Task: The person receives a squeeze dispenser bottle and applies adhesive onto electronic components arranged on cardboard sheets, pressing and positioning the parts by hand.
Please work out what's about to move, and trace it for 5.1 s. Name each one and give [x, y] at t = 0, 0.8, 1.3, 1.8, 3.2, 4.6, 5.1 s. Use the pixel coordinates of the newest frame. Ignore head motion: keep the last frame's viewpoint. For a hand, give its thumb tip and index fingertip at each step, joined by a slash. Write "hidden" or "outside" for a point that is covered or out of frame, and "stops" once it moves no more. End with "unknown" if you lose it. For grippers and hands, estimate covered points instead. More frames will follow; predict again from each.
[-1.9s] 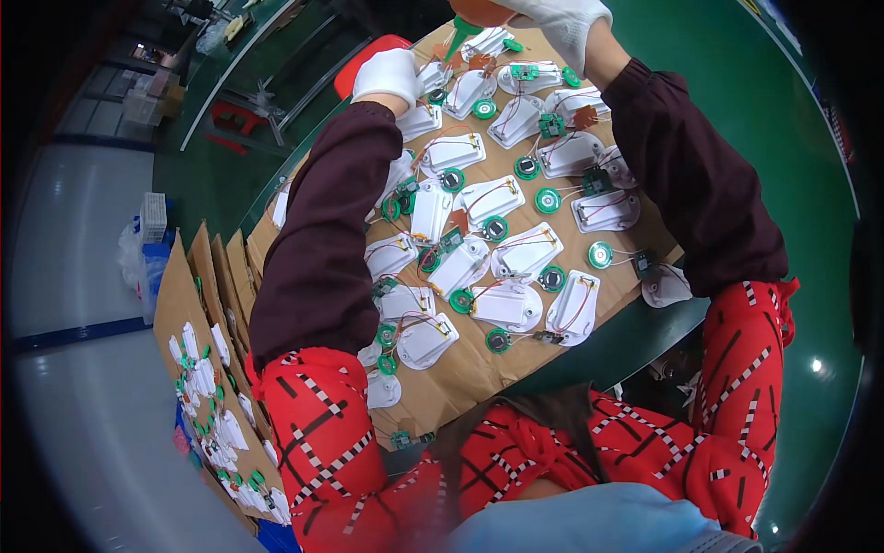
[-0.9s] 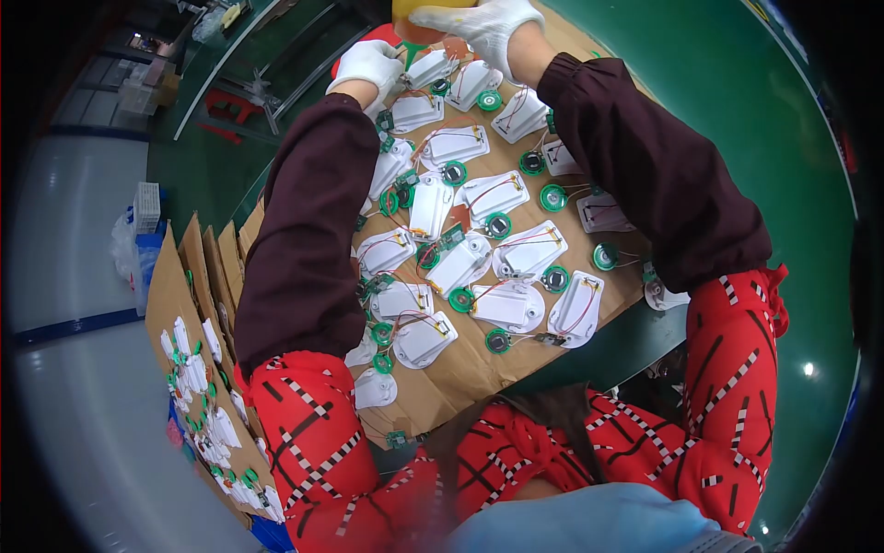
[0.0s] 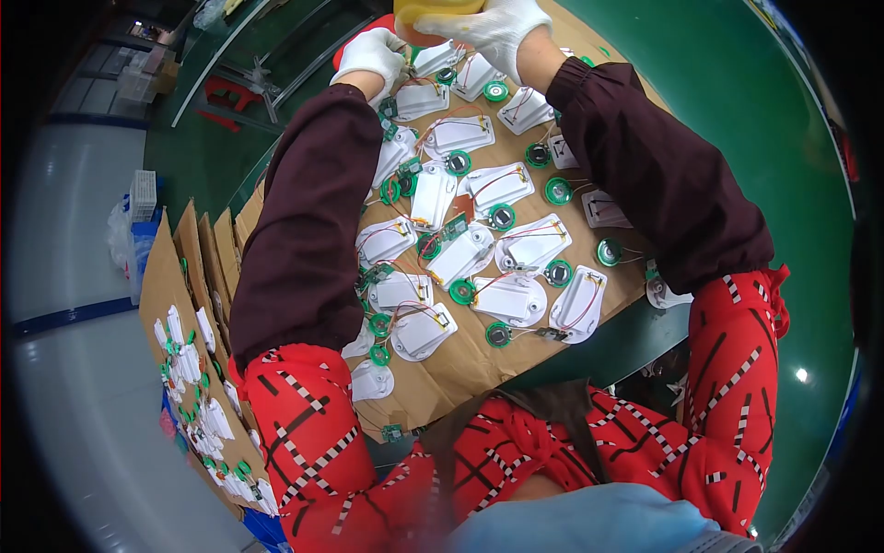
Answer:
amber glue squeeze bottle with green nozzle: [434, 18] [447, 17] [499, 12] [489, 30] [509, 37] [654, 18] [628, 14]
left hand: [403, 70]/[399, 49] [406, 63]/[400, 49] [408, 54]/[403, 41] [402, 47]/[408, 35] [411, 105]/[434, 98] [463, 66]/[446, 61] [466, 65]/[451, 63]
right hand: [412, 24]/outside [432, 19]/outside outside [473, 38]/outside [494, 50]/[495, 5] [695, 5]/outside [657, 1]/outside

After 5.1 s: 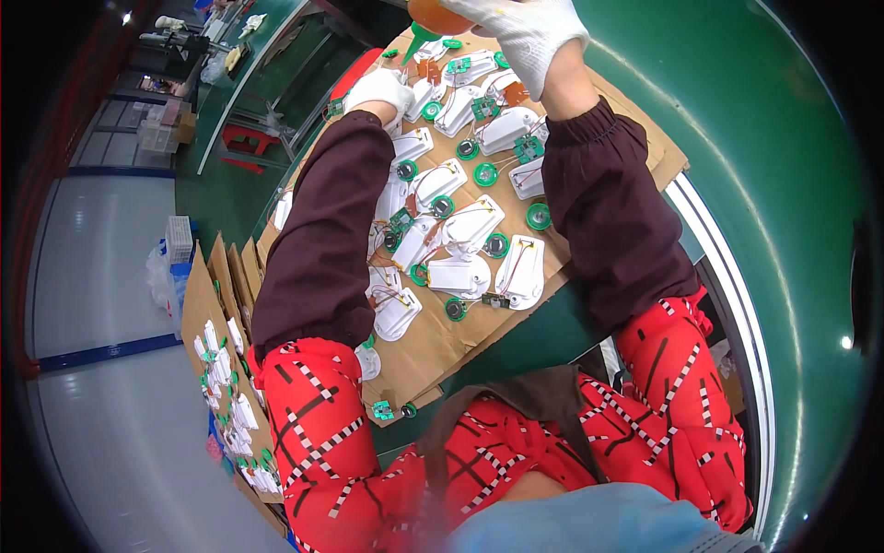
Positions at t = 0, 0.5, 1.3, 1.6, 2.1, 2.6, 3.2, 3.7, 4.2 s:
amber glue squeeze bottle with green nozzle: [441, 14] [444, 32] [415, 54] [405, 57] [411, 57] [418, 55] [417, 58] [405, 59] [420, 31]
left hand: [406, 91]/[397, 92] [403, 94]/[392, 90] [390, 100]/[384, 92] [393, 101]/[385, 92] [388, 102]/[382, 94] [385, 108]/[378, 102] [383, 111]/[378, 105] [384, 114]/[376, 107] [381, 108]/[392, 79]
right hand: outside [428, 29]/outside [400, 54]/[417, 12] [390, 57]/[406, 14] [397, 58]/[411, 19] [406, 53]/[412, 15] [406, 46]/[410, 16] [394, 46]/[400, 16] [407, 40]/[415, 20]

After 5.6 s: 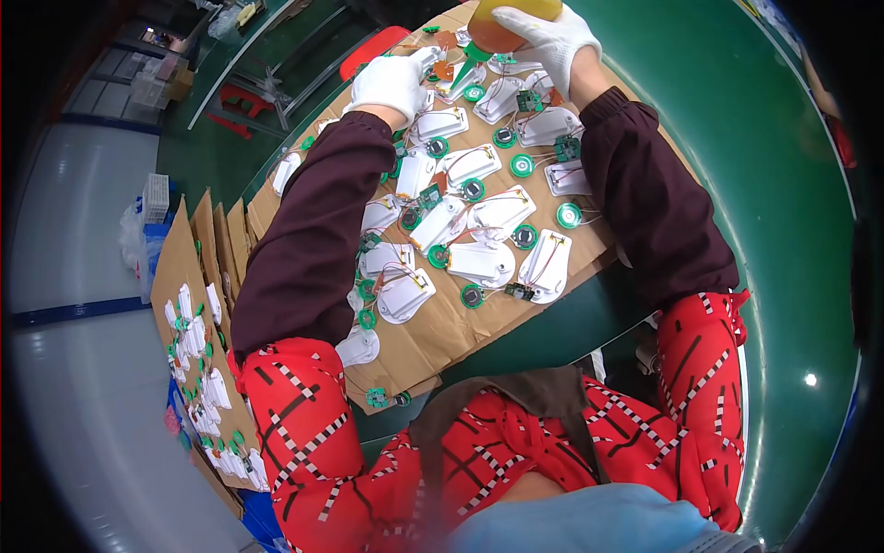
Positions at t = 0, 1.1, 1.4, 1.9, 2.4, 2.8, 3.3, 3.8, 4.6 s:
amber glue squeeze bottle with green nozzle: [510, 21] [740, 139] [791, 199] [776, 309] [766, 277] [746, 236] [709, 221] stops
left hand: [422, 91]/[412, 80] [388, 113]/[372, 80] [557, 331]/[559, 296] [633, 324]/[638, 313] [639, 283]/[639, 260] [633, 266]/[631, 241] [555, 173]/[554, 166] [605, 187]/[576, 157] [585, 178]/[570, 167]
right hand: [496, 16]/outside outside [815, 196]/[793, 141] [791, 330]/[778, 284] [781, 294]/[765, 255] [762, 256]/[742, 214] [725, 238]/[707, 200] stops

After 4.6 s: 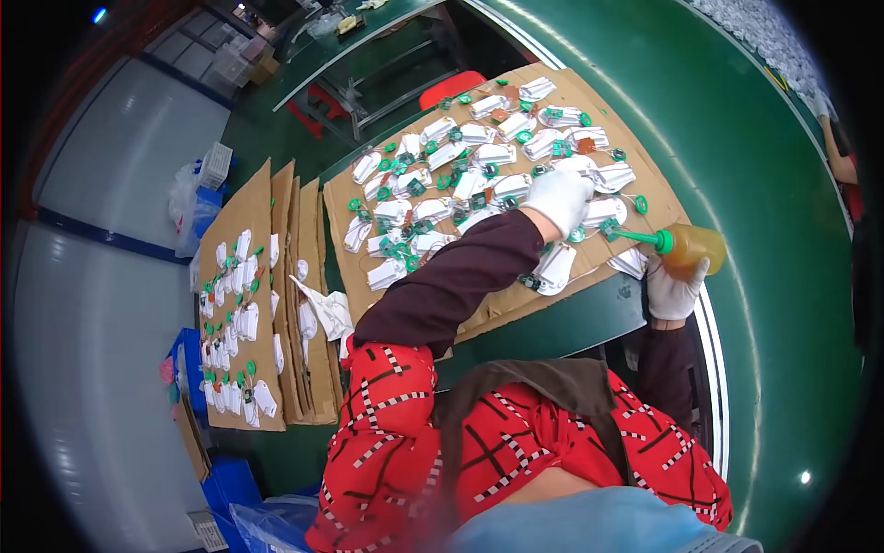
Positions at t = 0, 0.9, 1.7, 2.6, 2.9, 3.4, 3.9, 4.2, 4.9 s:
amber glue squeeze bottle with green nozzle: [689, 250] [668, 210] [656, 202] [658, 216] [659, 216] [717, 252] [711, 248] [708, 240] [618, 141]
left hand: [593, 207]/[584, 198] [575, 207]/[571, 196] [576, 209]/[573, 199] [576, 209]/[574, 203] [576, 209]/[573, 197] [549, 158]/[542, 147] [570, 156]/[560, 151] [570, 155]/[559, 150] [547, 158]/[548, 147]
right hand: [704, 262]/[691, 232] [650, 217]/[678, 191] [627, 213]/[665, 177] [635, 228]/[668, 195] [639, 228]/[669, 199] [723, 259]/[723, 235] [723, 258]/[718, 232] [717, 246]/[717, 219] [596, 144]/[627, 121]

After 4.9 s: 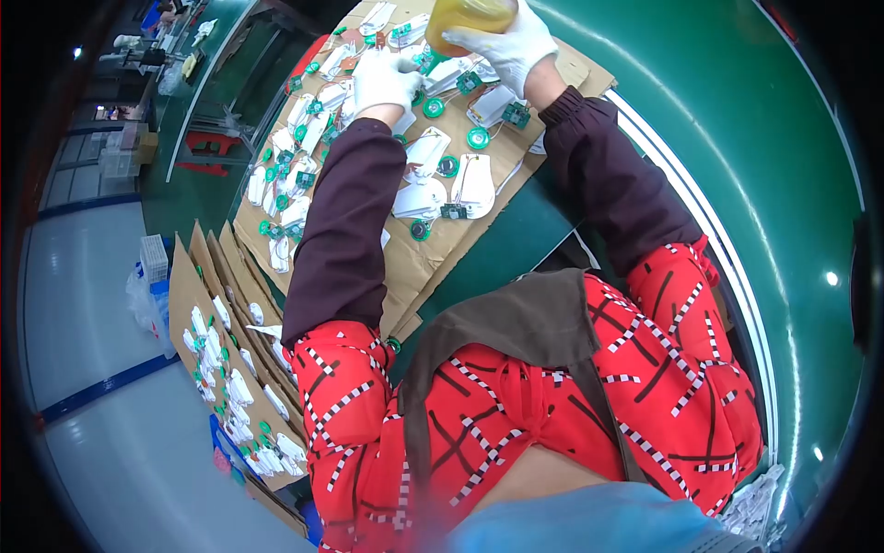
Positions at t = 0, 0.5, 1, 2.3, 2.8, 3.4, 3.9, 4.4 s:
amber glue squeeze bottle with green nozzle: [470, 19] [452, 26] [472, 31] [460, 24] [474, 33] [494, 41] [679, 33] [573, 21]
left hand: [414, 77]/[409, 66] [407, 78]/[400, 70] [411, 80]/[403, 73] [410, 81]/[400, 63] [421, 89]/[416, 82] [427, 88]/[416, 84] [411, 80]/[405, 74] [414, 77]/[404, 72]
right hand: [443, 35]/outside [425, 46]/outside [446, 48]/[468, 4] [438, 51]/[458, 16] [448, 53]/[474, 15] [470, 60]/[499, 23] [694, 36]/[675, 12] [569, 26]/[574, 4]

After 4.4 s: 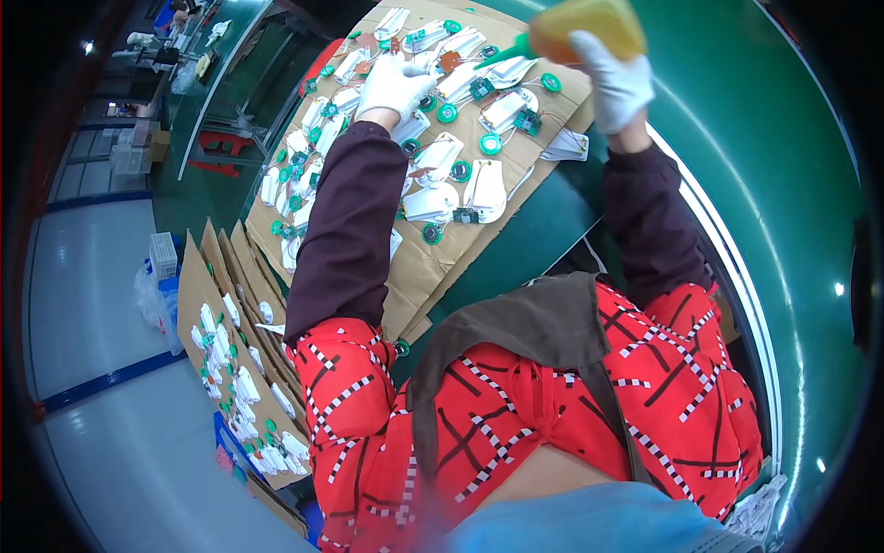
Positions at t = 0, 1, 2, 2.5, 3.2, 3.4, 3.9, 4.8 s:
amber glue squeeze bottle with green nozzle: [583, 30] [479, 38] [500, 46] [623, 57] [717, 104] [712, 101] [710, 101] [433, 15]
left hand: [428, 83]/[418, 77] [429, 84]/[421, 81] [430, 85]/[421, 82] [407, 79]/[399, 71] [418, 64]/[408, 64] [418, 67]/[407, 67] [417, 67]/[397, 67] [398, 80]/[397, 74]
right hand: [579, 35]/[585, 13] [450, 58]/[477, 13] [475, 69]/[499, 26] [626, 56]/[617, 36] [733, 112]/[713, 84] [729, 109]/[710, 82] [725, 110]/[706, 80] [410, 27]/outside

